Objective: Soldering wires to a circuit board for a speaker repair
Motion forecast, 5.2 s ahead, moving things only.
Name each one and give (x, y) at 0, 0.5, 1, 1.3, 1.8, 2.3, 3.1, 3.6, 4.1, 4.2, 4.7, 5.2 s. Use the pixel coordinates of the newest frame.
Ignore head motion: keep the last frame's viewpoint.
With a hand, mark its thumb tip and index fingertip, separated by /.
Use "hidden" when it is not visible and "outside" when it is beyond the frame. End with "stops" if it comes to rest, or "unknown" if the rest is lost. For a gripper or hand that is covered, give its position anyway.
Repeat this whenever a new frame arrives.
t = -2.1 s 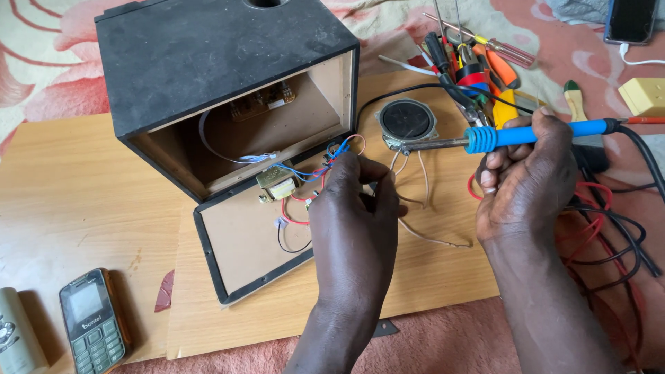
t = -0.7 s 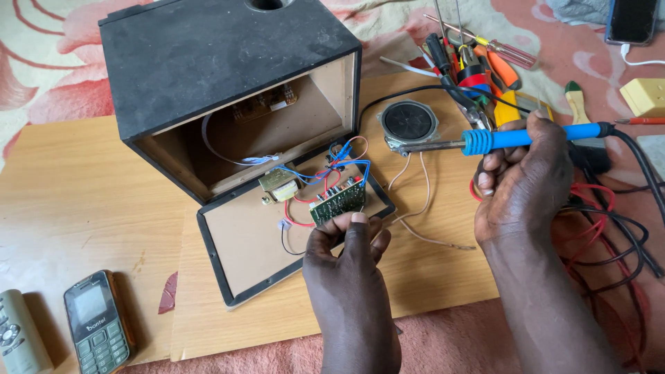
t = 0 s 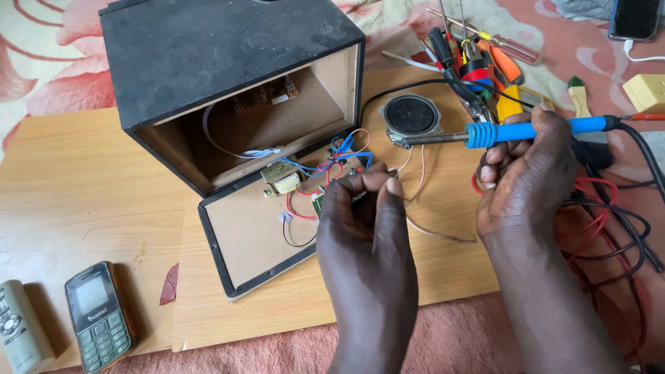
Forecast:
blue soldering iron: (519, 131) (521, 131) (521, 137) (536, 139) (538, 144) (534, 151) (537, 152) (535, 157) (518, 144) stops
green circuit board: (321, 202) (321, 202) (321, 202) (321, 202) (352, 170) (355, 144) (340, 161) (333, 180) (319, 172) (318, 170) (318, 173) (315, 152)
thin copper speaker wire: (418, 193) (412, 187) (417, 188) (412, 187) (406, 179) (413, 169) (404, 188) (395, 209) (387, 200) (387, 200) (385, 199) (392, 195)
left hand: (391, 184)/(388, 183) (387, 167)/(389, 164) (395, 179)/(397, 170) (384, 176)/(385, 165) (365, 133)/(365, 134) (369, 153)/(365, 157) (364, 143)/(360, 146) (352, 164)/(352, 164) (342, 157)/(340, 159) (341, 155)/(339, 158) (350, 161)/(344, 161) (361, 170)/(359, 172)
right hand: (544, 110)/(516, 129) (548, 110)/(515, 126) (549, 117)/(515, 129) (576, 119)/(530, 135) (571, 126)/(532, 141) (569, 137)/(529, 143) (580, 138)/(530, 144) (572, 142)/(530, 156) (555, 128)/(514, 140) (555, 125)/(510, 139) (551, 122)/(510, 136) (538, 125)/(511, 144)

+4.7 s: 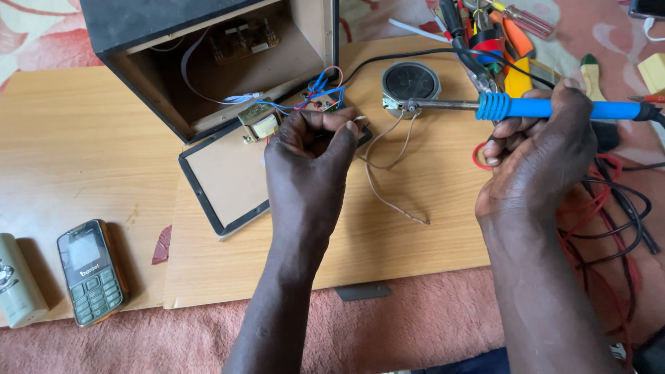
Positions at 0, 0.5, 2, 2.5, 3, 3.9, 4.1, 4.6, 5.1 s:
blue soldering iron: (532, 108) (531, 113) (512, 112) stops
green circuit board: (320, 135) (318, 111) stops
left hand: (353, 124)/(347, 124) (365, 134)/(363, 136) (371, 137)/(373, 137) stops
right hand: (570, 88)/(524, 104) (556, 94)/(524, 114) (541, 90)/(506, 106) stops

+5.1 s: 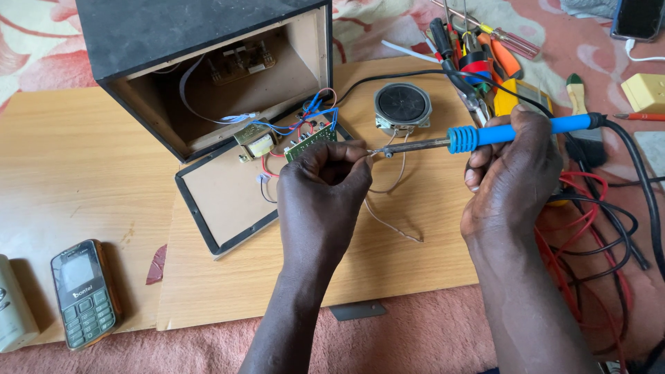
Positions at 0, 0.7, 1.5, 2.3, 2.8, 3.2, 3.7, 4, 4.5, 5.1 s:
green circuit board: (312, 140) (312, 140) (312, 140) (312, 140) (312, 140) (312, 140) (315, 159) (310, 149) stops
thin copper speaker wire: (370, 208) (370, 208) (370, 208) (370, 208) (370, 208) (370, 208) (370, 208) (370, 208) (370, 208) (361, 180)
left hand: (366, 161)/(369, 161) (364, 162)/(367, 161) (363, 163)/(369, 163) (364, 161)/(368, 162) (366, 163)/(369, 162) (357, 159)/(363, 161) (343, 156)/(346, 159) (362, 154)/(362, 157) (376, 189)/(383, 188) (412, 243)/(408, 246)

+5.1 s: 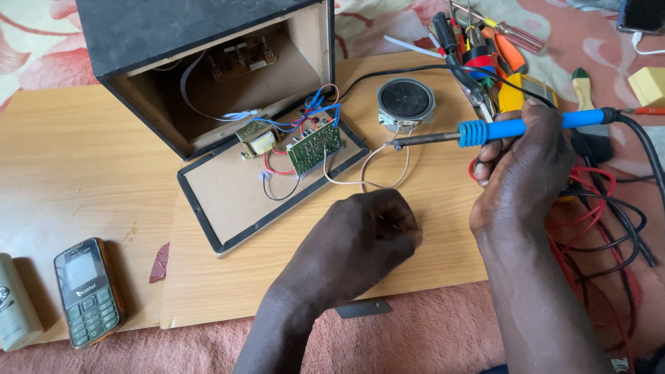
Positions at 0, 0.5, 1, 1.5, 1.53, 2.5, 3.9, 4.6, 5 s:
blue soldering iron: (507, 129) (508, 129) (493, 119) (463, 113) (456, 113) (428, 117) (507, 128) (501, 127) (501, 128)
thin copper speaker wire: (364, 177) (377, 151) (374, 153) (381, 142) (382, 141) (374, 146) stops
left hand: (416, 240)/(411, 243) (373, 173)/(373, 182) (355, 151)/(355, 156) (354, 141)/(356, 150) (355, 140)/(358, 150) (377, 149)/(372, 162) (366, 159)/(369, 164) stops
right hand: (534, 108)/(504, 124) (533, 108)/(504, 127) (525, 93)/(484, 117) (447, 102)/(435, 86) (436, 106)/(429, 89) (377, 144)/(401, 103) (516, 111)/(497, 127) (511, 107)/(495, 127) (512, 108)/(494, 128)

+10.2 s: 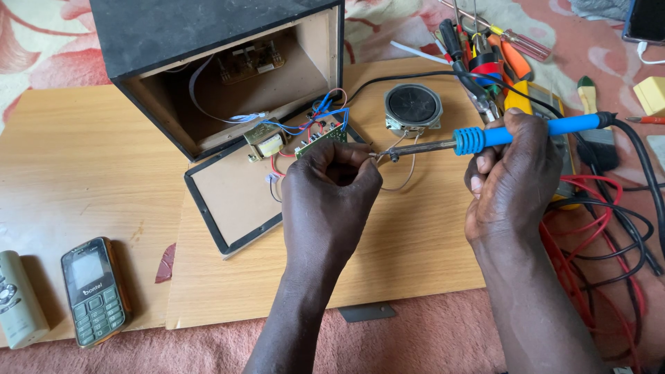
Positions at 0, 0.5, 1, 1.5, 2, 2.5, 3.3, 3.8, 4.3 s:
blue soldering iron: (504, 136) (505, 135) (499, 134) (492, 132) (495, 133) (489, 131) (489, 130) (473, 126) (413, 137)
green circuit board: (321, 138) (321, 138) (321, 138) (321, 138) (321, 138) (316, 149) (319, 148) (311, 152) (304, 149)
thin copper speaker wire: (381, 156) (380, 157) (362, 177) (372, 202) (372, 202) (372, 180) (378, 206) stops
left hand: (368, 166)/(375, 165) (366, 165)/(372, 170) (329, 157)/(332, 167) (341, 164)/(330, 180) (382, 212)/(388, 220) (327, 168)/(330, 183) (304, 160)/(302, 164) (291, 157)/(285, 154) (287, 152)/(277, 154)
right hand: (513, 116)/(493, 134) (518, 115)/(495, 135) (514, 113)/(489, 131) (504, 113)/(483, 129) (511, 114)/(486, 127) (500, 112)/(480, 126) (500, 111)/(479, 125) (485, 118)/(471, 113) (359, 171)/(384, 118)

